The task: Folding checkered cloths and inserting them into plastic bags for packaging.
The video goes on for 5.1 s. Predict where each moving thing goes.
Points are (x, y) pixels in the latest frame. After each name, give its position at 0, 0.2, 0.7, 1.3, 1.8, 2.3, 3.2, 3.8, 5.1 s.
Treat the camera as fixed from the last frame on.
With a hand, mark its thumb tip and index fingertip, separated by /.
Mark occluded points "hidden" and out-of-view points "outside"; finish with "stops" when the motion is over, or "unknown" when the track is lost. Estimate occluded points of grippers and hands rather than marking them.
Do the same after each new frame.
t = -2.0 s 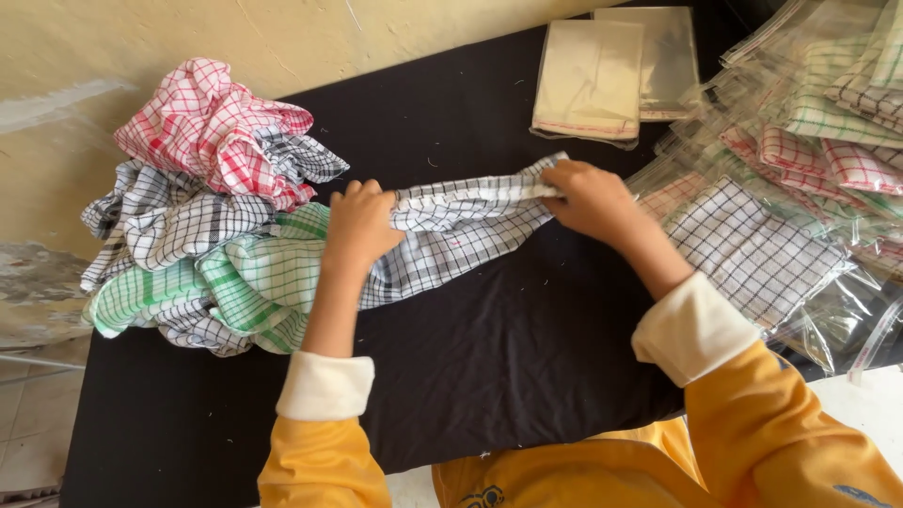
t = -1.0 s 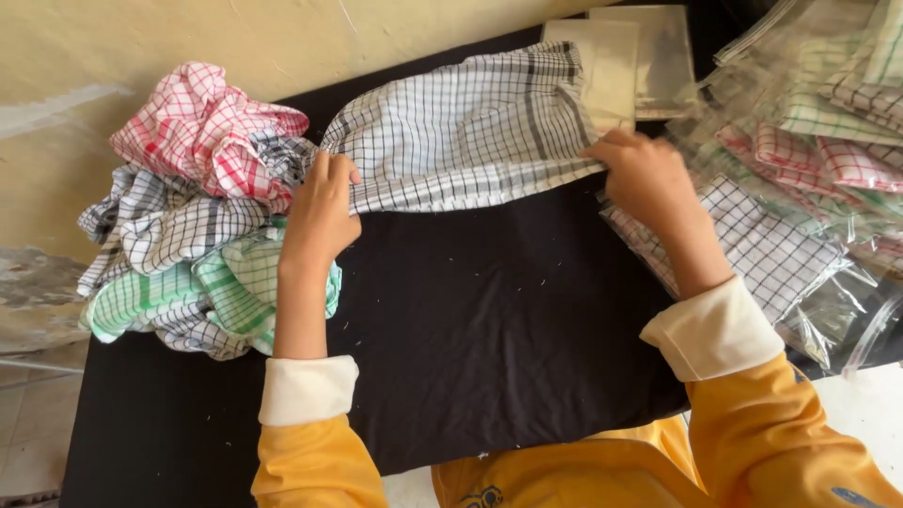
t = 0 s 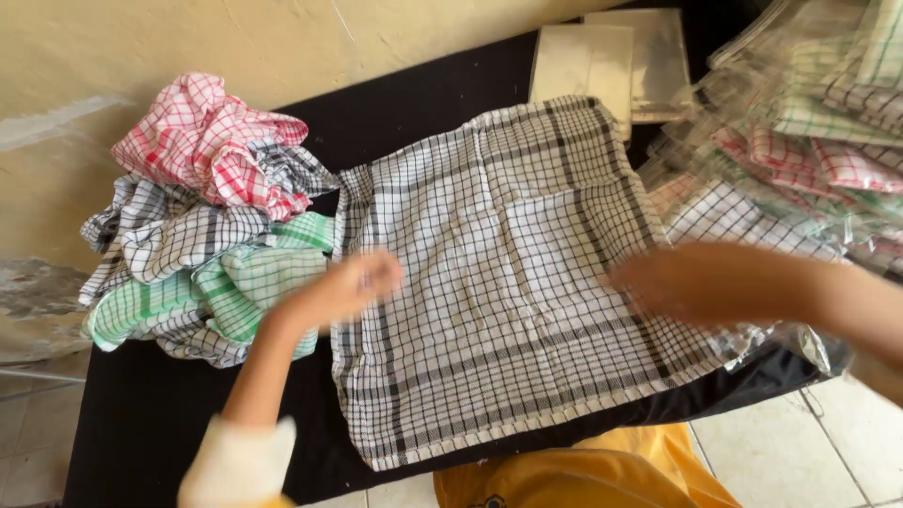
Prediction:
black-and-white checkered cloth: (505, 279) (516, 286) (507, 285) (495, 259) (489, 236) (484, 254) (497, 260) (492, 262) (489, 254)
left hand: (400, 277)/(400, 282) (365, 169)/(370, 161) (370, 187)/(361, 179) (323, 145)/(304, 139) (301, 118)/(289, 123) (414, 152)/(400, 131) (458, 216)/(437, 184) (454, 279)/(428, 240) (351, 418)/(359, 426)
right hand: (646, 299)/(606, 284) (572, 150)/(564, 155) (578, 106)/(570, 88) (576, 58)/(586, 61) (589, 42)/(593, 41) (488, 130)/(484, 107) (466, 217)/(460, 182) (522, 260)/(525, 216) (706, 357)/(639, 329)

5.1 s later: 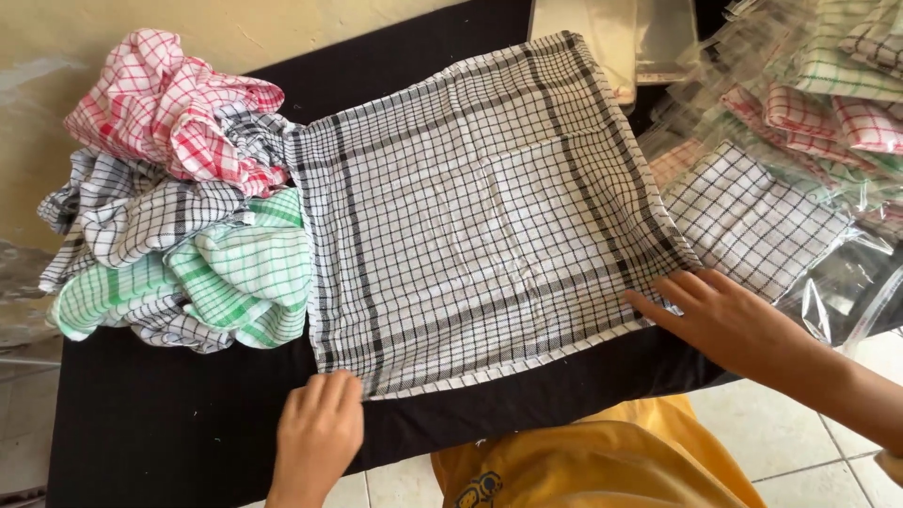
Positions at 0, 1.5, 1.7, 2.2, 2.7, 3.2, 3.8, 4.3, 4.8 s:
black-and-white checkered cloth: (480, 223) (467, 184) (466, 181) (461, 182) (472, 173) (459, 178) (458, 175) (456, 179) (470, 202)
left hand: (345, 391)/(352, 399) (298, 194)/(297, 188) (295, 185)/(292, 182) (334, 182)/(303, 171) (403, 228)/(376, 191) (325, 193)/(312, 185) (332, 146)/(326, 115) (319, 149)/(315, 136) (327, 289)/(330, 280)
right hand: (696, 320)/(632, 294) (615, 93)/(599, 89) (614, 82)/(597, 84) (567, 114)/(559, 78) (508, 175)/(510, 141) (608, 111)/(616, 92) (553, 74)/(510, 43) (552, 67)/(549, 61) (645, 175)/(616, 177)

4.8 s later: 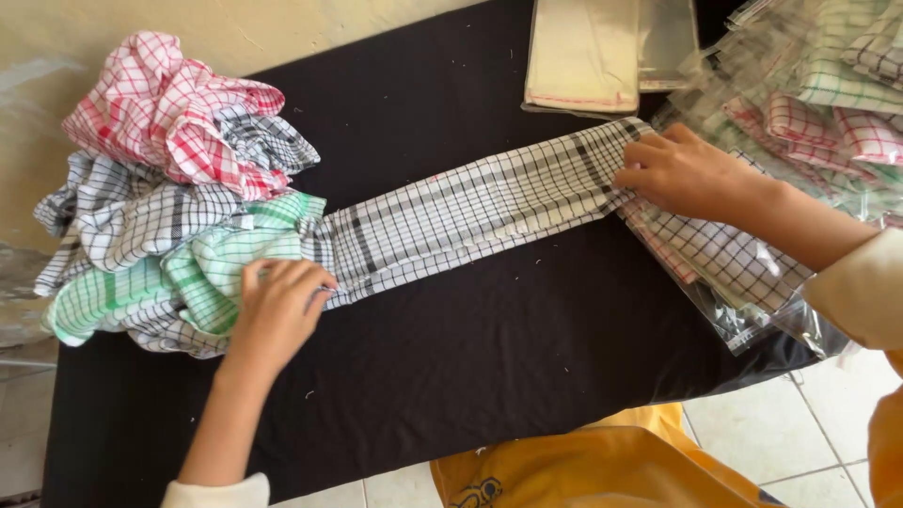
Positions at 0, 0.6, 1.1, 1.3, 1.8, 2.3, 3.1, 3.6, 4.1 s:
black-and-white checkered cloth: (473, 212) (474, 214) (466, 214) (436, 176) (450, 219) (460, 239) (456, 242) (461, 233) (462, 229)
left hand: (328, 298)/(331, 289) (347, 304)/(342, 301) (328, 291)/(333, 281) (261, 261)/(261, 248) (434, 380)/(455, 375) (460, 359)/(456, 321) (415, 406)/(402, 351) (386, 373)/(372, 378) (358, 350)/(387, 342)
right hand: (647, 185)/(618, 187) (615, 223)/(615, 199) (604, 165)/(601, 166) (561, 41)/(569, 51) (540, 102)/(529, 108) (474, 166)/(443, 139) (484, 112)/(473, 83) (449, 340)/(399, 299) (471, 337)/(415, 320)

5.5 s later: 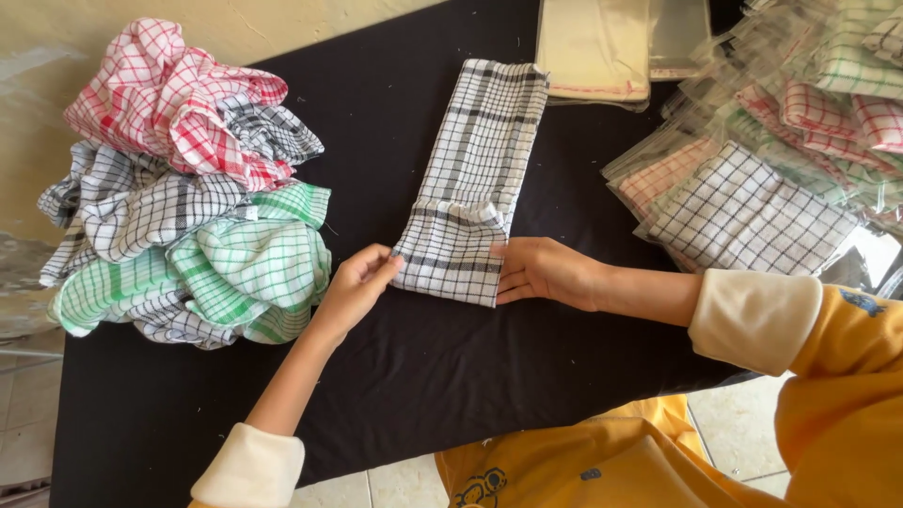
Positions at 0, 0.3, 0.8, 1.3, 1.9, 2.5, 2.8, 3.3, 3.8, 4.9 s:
black-and-white checkered cloth: (473, 186) (472, 192) (473, 199) (472, 195) (471, 201) (473, 196) (461, 238) (460, 216) (462, 209) (462, 204)
left hand: (400, 257)/(404, 266) (396, 275)/(395, 291) (404, 289)/(390, 304) (401, 276)/(390, 288) (467, 332)/(441, 256) (415, 308)/(430, 271) (417, 335)/(390, 358) (419, 253)/(432, 249) (423, 261)/(413, 253) (456, 278)/(445, 215)
right hand: (492, 250)/(478, 261) (490, 297)/(490, 296) (495, 323)/(502, 328) (486, 279)/(494, 301) (479, 356)/(445, 289) (487, 352)/(456, 274) (505, 349)/(474, 314) (490, 252)/(490, 268) (500, 246)/(501, 260) (481, 317)/(459, 241)

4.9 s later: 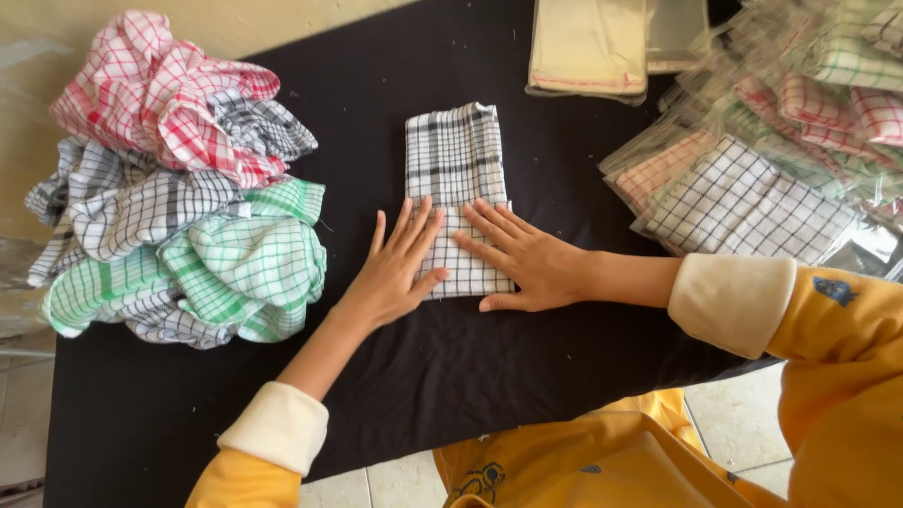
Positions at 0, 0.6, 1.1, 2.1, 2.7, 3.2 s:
black-and-white checkered cloth: (459, 202) (455, 200) (450, 207) (436, 223) (434, 218) (442, 221)
left hand: (454, 276)/(442, 213) (422, 296)/(448, 245) (418, 261)/(422, 244) (394, 216)/(358, 195) (426, 242)/(392, 202) (418, 207)/(408, 182)
right hand: (479, 315)/(455, 239) (483, 275)/(458, 241) (512, 262)/(476, 232) (456, 194)/(451, 170) (432, 252)/(406, 216) (570, 91)/(568, 95)

